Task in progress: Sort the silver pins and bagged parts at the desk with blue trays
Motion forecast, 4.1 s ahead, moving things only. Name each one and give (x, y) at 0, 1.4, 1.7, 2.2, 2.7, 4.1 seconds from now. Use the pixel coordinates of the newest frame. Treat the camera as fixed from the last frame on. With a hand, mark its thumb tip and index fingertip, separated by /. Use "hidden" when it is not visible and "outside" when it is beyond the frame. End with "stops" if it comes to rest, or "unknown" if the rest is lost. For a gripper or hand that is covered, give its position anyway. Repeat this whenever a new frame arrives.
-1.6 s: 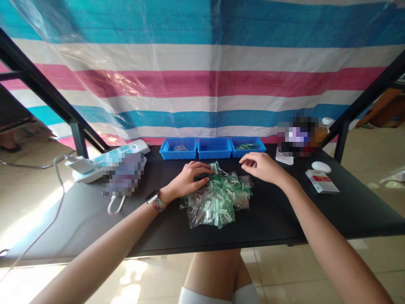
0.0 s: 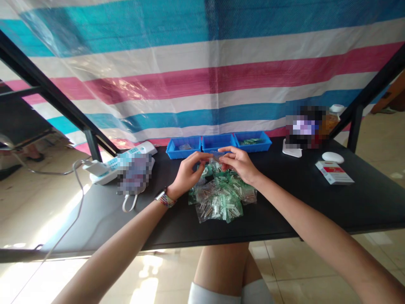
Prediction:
clear bag of silver parts: (215, 157) (187, 146) stops
silver pin: hidden hidden (221, 160) (213, 164) (214, 161) hidden
left hand: (209, 163)/(213, 157) (186, 153)/(187, 150) (201, 159)/(202, 158) (213, 166)/(211, 167) (212, 164)/(210, 163) (211, 171)/(215, 169)
right hand: (218, 159)/(219, 153) (231, 162)/(224, 162) (223, 158)/(222, 158) (213, 163)/(219, 164) (216, 159)/(219, 163) (218, 169)/(222, 168)

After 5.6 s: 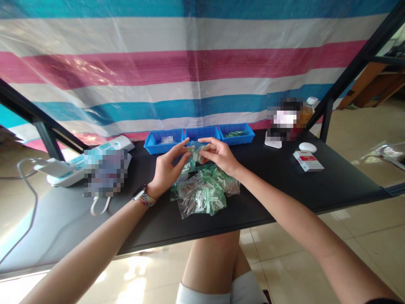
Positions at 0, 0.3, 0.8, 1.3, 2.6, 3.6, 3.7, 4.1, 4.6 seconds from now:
green bag of silver parts: (196, 155) (197, 159) (205, 140) (234, 134) (236, 133) (236, 133) (236, 133) hidden hidden
green bag of silver parts: hidden hidden hidden hidden (193, 153) (197, 150) (200, 143) (225, 125) (233, 131)
left hand: (189, 155)/(191, 144) (190, 159)/(195, 154) (193, 157)/(191, 150) (187, 165)/(190, 160) (189, 154)/(190, 147) (190, 155)/(187, 168) (189, 155)/(188, 167) (194, 163)/(194, 167) (195, 170)/(197, 170)
right hand: (198, 153)/(199, 143) (199, 151)/(197, 148) (211, 138)/(212, 143) (242, 131)/(241, 129) (199, 155)/(199, 157) (199, 153)/(202, 153) (203, 147)/(207, 148) (225, 127)/(230, 130) (235, 137)/(234, 136)

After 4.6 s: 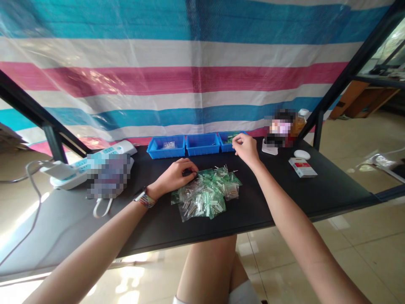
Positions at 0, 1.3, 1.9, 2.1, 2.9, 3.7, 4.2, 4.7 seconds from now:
silver pin: hidden (199, 166) (198, 161) (198, 161) (204, 144) hidden hidden hidden
silver pin: hidden hidden hidden hidden hidden (213, 167) (203, 161) (198, 161)
left hand: (196, 174)/(198, 174) (196, 167)/(196, 166) (195, 163)/(193, 166) (194, 164)/(193, 166) (190, 159)/(191, 164) (191, 161)/(192, 167) (196, 167)/(196, 160) (195, 166)/(194, 166)
right hand: (234, 143)/(233, 143) (202, 168)/(205, 165) (201, 162)/(205, 162) (200, 160)/(204, 163) (210, 142)/(210, 138) (216, 168)/(213, 167) (205, 156)/(206, 155) (201, 157)/(202, 157)

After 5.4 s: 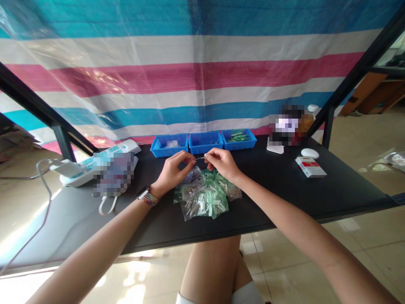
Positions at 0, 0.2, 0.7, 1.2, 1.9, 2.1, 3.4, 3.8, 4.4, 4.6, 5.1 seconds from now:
silver pin: hidden hidden hidden hidden (218, 156) (214, 155) (199, 159) (200, 159) (211, 143) (206, 143) hidden
right hand: (204, 154)/(207, 161) (203, 156)/(207, 161) (205, 154)/(210, 153) (220, 158)/(219, 157) (223, 159)/(216, 157) (218, 156)/(209, 156) (202, 157)/(206, 161) (203, 161)/(208, 159) (219, 145)/(216, 141) (227, 154)/(225, 155) (226, 167)/(229, 168)

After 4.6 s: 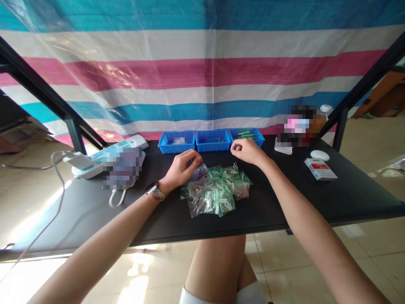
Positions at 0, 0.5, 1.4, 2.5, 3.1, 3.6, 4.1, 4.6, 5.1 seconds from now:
silver pin: hidden (233, 166) (222, 154) (208, 156) (207, 156) (207, 157) hidden hidden hidden
silver pin: hidden hidden hidden hidden hidden hidden (242, 167) (237, 164) (209, 160)
left hand: (202, 158)/(200, 165) (202, 159)/(200, 165) (206, 164)/(205, 165) (204, 159)/(202, 162) (203, 158)/(200, 163) (202, 158)/(199, 165) (201, 158)/(198, 167) (202, 159)/(199, 167) (207, 165)/(206, 162)
right hand: (234, 152)/(232, 153) (232, 165)/(235, 166) (225, 149)/(227, 150) (210, 154)/(214, 157) (212, 157)/(215, 155) (211, 158)/(216, 157) (235, 143)/(234, 144) (241, 169)/(244, 166) (213, 161)/(216, 160)

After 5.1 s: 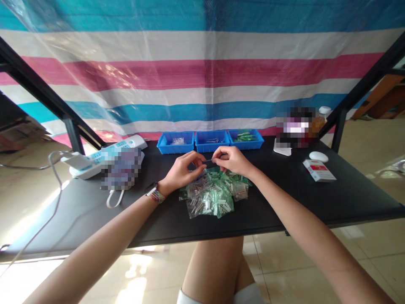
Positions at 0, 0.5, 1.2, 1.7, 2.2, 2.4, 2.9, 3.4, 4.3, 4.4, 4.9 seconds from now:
green bag of silver parts: hidden hidden (214, 173) (214, 173) (213, 171) (215, 162) (207, 158) (237, 135) (244, 136) stops
green bag of silver parts: hidden hidden hidden hidden hidden hidden hidden (227, 173) (226, 174) (226, 173) (212, 158)
left hand: (206, 166)/(205, 162) (202, 159)/(200, 165) (202, 159)/(199, 164) (196, 155)/(197, 162) (199, 159)/(201, 162) (202, 163)/(208, 152) (205, 161)/(196, 169) (201, 160)/(200, 172) (203, 161)/(200, 174) (204, 162)/(200, 174) (206, 166)/(210, 153)
right hand: (212, 162)/(215, 161) (210, 157)/(214, 157) (210, 160)/(215, 158) (222, 150)/(223, 152) (216, 169)/(220, 167) (215, 158)/(222, 156) (210, 153)/(210, 156) (240, 130)/(243, 129) (231, 175)/(235, 172) (231, 173)/(235, 171) (217, 154)/(223, 153)

